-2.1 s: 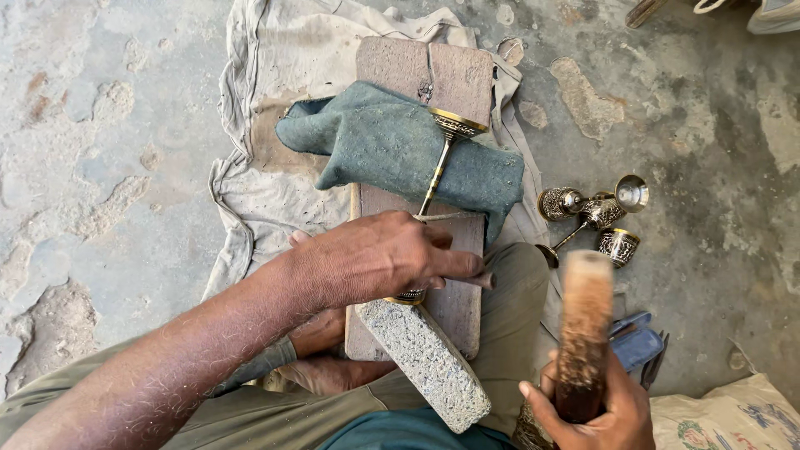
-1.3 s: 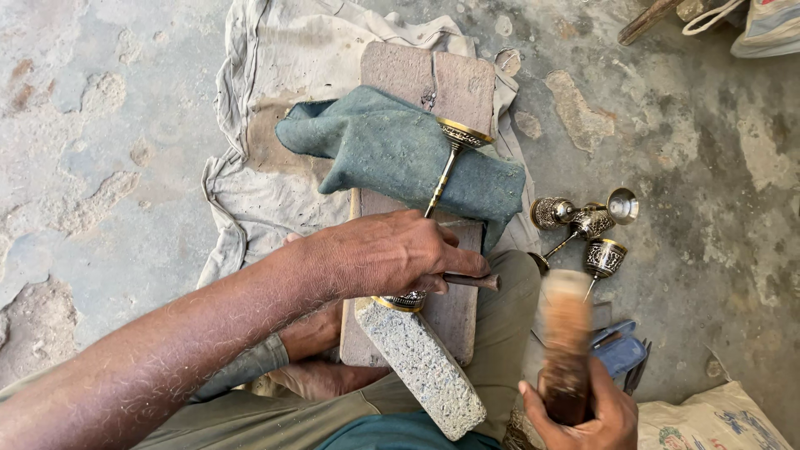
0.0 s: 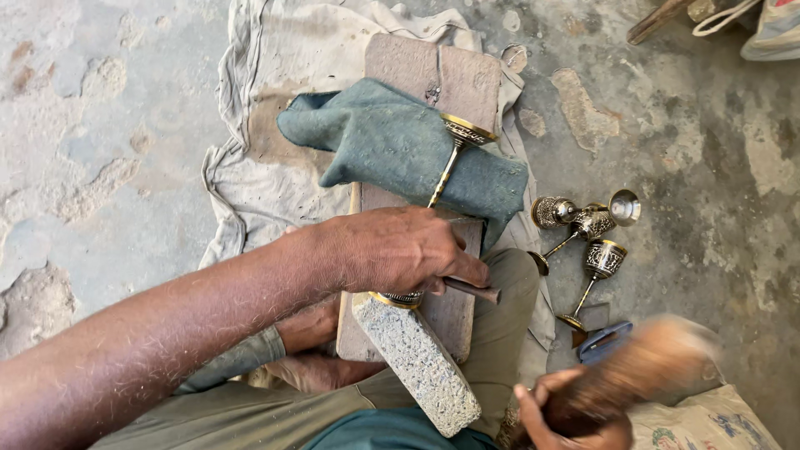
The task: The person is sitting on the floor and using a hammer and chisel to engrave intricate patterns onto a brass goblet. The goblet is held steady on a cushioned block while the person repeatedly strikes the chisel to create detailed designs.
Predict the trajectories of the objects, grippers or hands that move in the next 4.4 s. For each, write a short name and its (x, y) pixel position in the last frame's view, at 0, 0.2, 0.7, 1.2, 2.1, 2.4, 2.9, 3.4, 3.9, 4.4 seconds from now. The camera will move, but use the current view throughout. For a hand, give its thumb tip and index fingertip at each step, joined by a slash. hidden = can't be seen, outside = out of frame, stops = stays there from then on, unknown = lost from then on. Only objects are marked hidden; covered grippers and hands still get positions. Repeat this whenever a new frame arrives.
wooden mallet stick: (619, 378) (599, 378) (561, 360) (577, 357) (550, 246) (591, 208) (555, 232) (602, 185) (637, 169) (588, 192)
small metal chisel: (465, 288) (465, 290) (462, 281) (451, 244) (429, 232) (428, 228) stops
left hand: (439, 302)/(491, 293) (438, 301)/(489, 289) (442, 295)/(489, 277) (445, 279)/(477, 249) (421, 265)/(435, 216) (421, 260)/(435, 213) (422, 260)/(436, 211) (418, 259)/(429, 210) stops
right hand: (515, 394)/(539, 391) (515, 391)/(548, 379) (514, 392)/(539, 372) (515, 381)/(535, 363) (594, 294)/(603, 230) (585, 282)/(598, 235) (594, 284)/(596, 233) (590, 271)/(604, 220) (592, 263)/(613, 212) (604, 268)/(604, 210)

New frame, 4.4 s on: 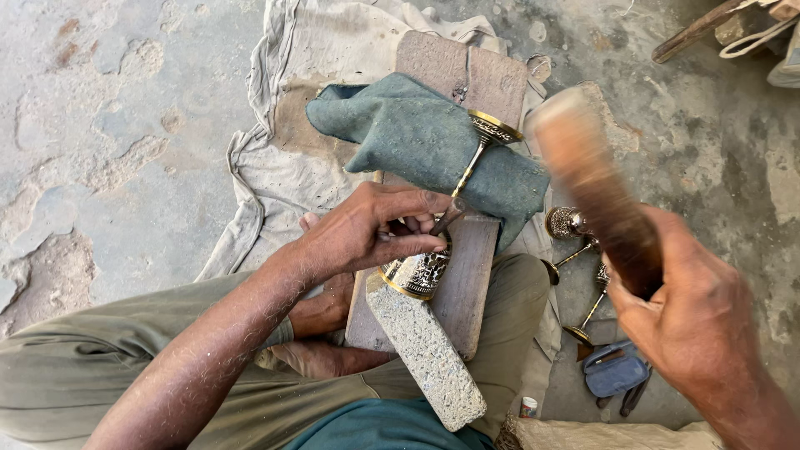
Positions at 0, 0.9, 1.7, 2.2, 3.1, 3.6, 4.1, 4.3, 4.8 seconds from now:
wooden mallet stick: (601, 202) (605, 208) (568, 247) (669, 238) (644, 242) (586, 232) (657, 204) (639, 237) (564, 229)
small metal chisel: (445, 220) (449, 225) (449, 240) (442, 227) (448, 250) (437, 219) (440, 240) (438, 249) (434, 219)
left hand: (434, 253)/(452, 202) (442, 258)/(455, 208) (439, 266)/(457, 228) (438, 258)/(453, 215) (436, 271)/(459, 235) (430, 252)/(445, 204) (432, 266)/(447, 228) (429, 269)/(450, 235) (427, 251)/(441, 208)
right hand: (612, 277)/(616, 220) (613, 285)/(614, 224) (605, 287)/(623, 241) (604, 294)/(628, 258) (614, 302)/(624, 253) (619, 281)/(629, 230) (614, 270)/(630, 227) (618, 292)/(630, 246) (610, 281)/(606, 224)

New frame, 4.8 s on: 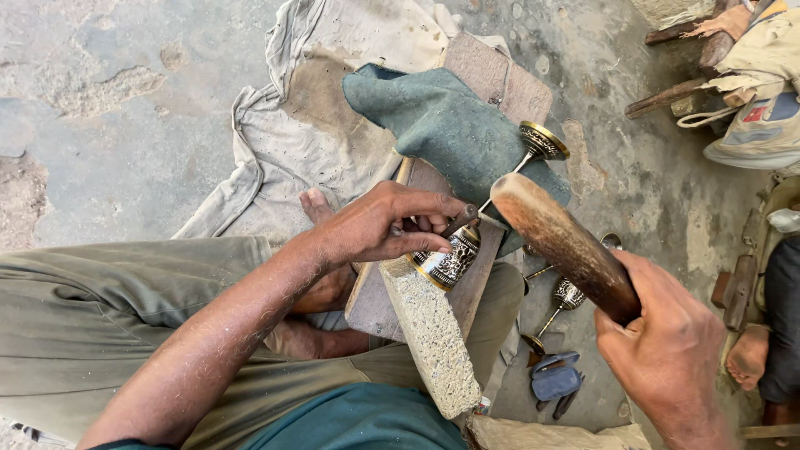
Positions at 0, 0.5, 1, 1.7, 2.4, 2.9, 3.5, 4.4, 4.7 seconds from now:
wooden mallet stick: (575, 252) (606, 236) (554, 250) (658, 244) (574, 236) (568, 231) (566, 238) (580, 221) (544, 223)
small metal chisel: (458, 224) (442, 234) (428, 223) (439, 202) (441, 208) (440, 202) (442, 202) (440, 207) (438, 208)
left hand: (445, 254)/(466, 214) (443, 258)/(453, 231) (434, 250)/(438, 229) (448, 232)/(427, 207) (443, 234)/(447, 192) (441, 230)/(444, 190) (442, 229)/(445, 192) (439, 232)/(447, 195) (433, 231)/(440, 195)
right hand: (609, 305)/(616, 254) (616, 280)/(636, 242) (589, 305)/(610, 280) (571, 296)/(603, 246) (605, 279)/(611, 220) (593, 281)/(607, 211) (585, 265)/(592, 209) (605, 261)/(618, 214) (571, 266)/(581, 219)

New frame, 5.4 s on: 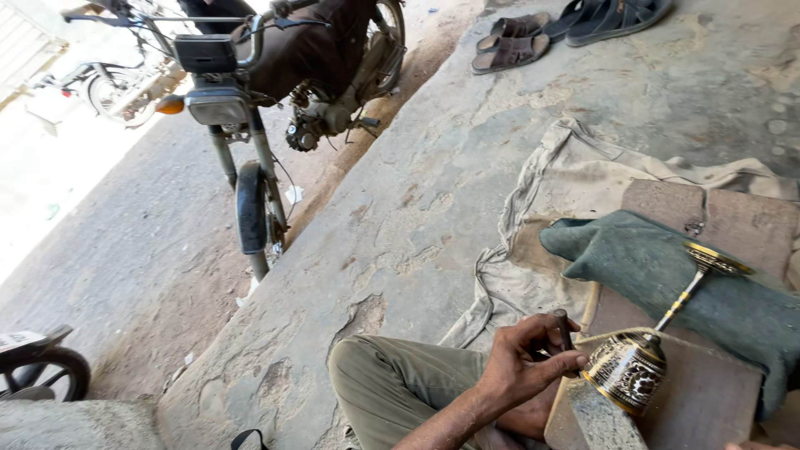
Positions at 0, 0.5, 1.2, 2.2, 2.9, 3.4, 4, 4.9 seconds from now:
wooden mallet stick: outside outside outside outside (790, 370) outside outside outside
small metal chisel: (565, 334) (533, 308) (603, 346) (620, 358) (619, 358) (623, 358) (622, 355) (618, 352)
left hand: (581, 358)/(574, 333) (549, 337)/(543, 317) (618, 379)/(588, 357) (628, 391)/(619, 358) (628, 388)/(620, 361) (629, 388)/(617, 364) (631, 388)/(618, 365) (632, 387)/(609, 362)

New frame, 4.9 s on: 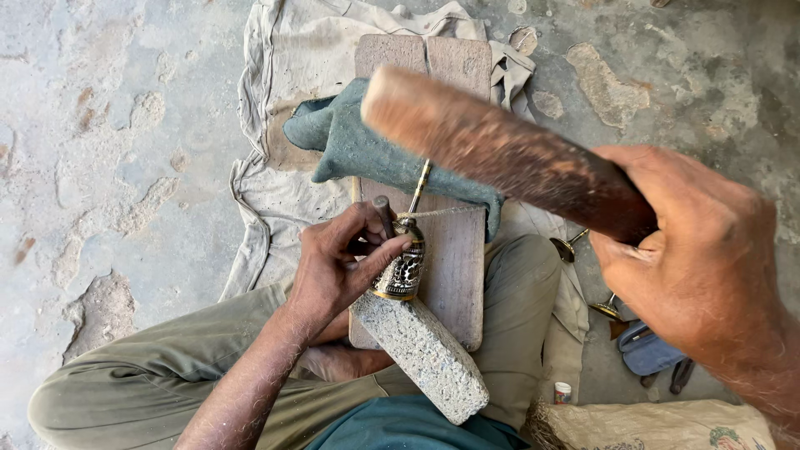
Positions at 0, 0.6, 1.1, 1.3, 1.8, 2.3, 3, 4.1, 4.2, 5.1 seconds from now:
wooden mallet stick: (531, 165) (572, 162) (582, 239) (538, 251) (496, 275) (528, 282) (520, 265) (567, 284) (546, 283) (588, 322)
small metal chisel: (386, 219) (375, 231) (379, 255) (388, 253) hidden hidden (386, 241) (310, 217) (320, 235) (396, 238)
left hand: (404, 247)/(382, 231) (401, 257)/(386, 240) (401, 264)/(384, 237) (402, 265)/(388, 240) (397, 267)/(389, 243) (395, 267)/(392, 237) (407, 271)/(406, 241) (343, 233)/(327, 208) (350, 240)/(334, 213) (408, 263)/(404, 236)
right hand: (598, 227)/(595, 172) (583, 237)/(600, 207) (555, 334)/(574, 285) (560, 332)/(572, 255) (567, 332)/(540, 244) (558, 322)/(533, 229) (559, 314)/(544, 228) (485, 282)/(508, 263) (473, 281)/(485, 274) (506, 300)/(523, 289)

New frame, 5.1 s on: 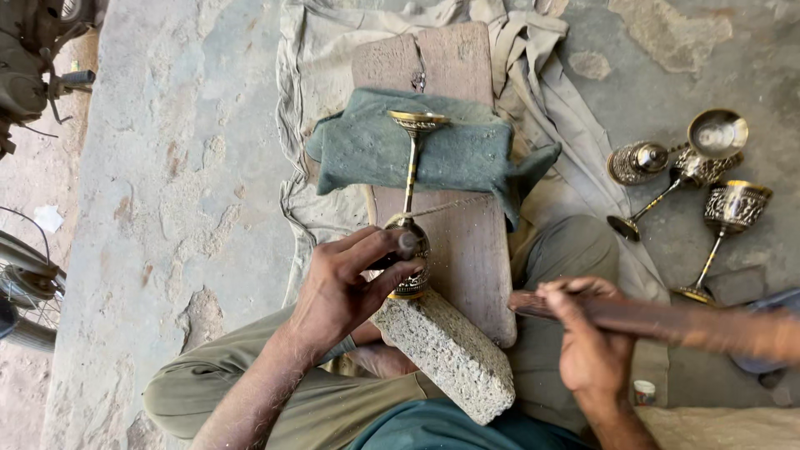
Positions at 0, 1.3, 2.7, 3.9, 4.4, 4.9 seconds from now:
wooden mallet stick: (662, 323) (698, 286) (555, 271) (560, 242) (550, 267) (582, 254)
small metal chisel: (400, 247) (442, 266) (393, 242) (426, 259) (429, 264) (438, 259)
left hand: (415, 271)/(408, 244) (429, 289)/(443, 253) (413, 274)/(406, 236) (422, 284)/(424, 245) (421, 287)/(429, 249) (430, 284)/(439, 245)
right hand: (553, 300)/(573, 286) (587, 315)/(616, 288) (599, 300)/(587, 238) (598, 300)/(608, 244) (605, 307)/(604, 257) (590, 307)/(610, 277)

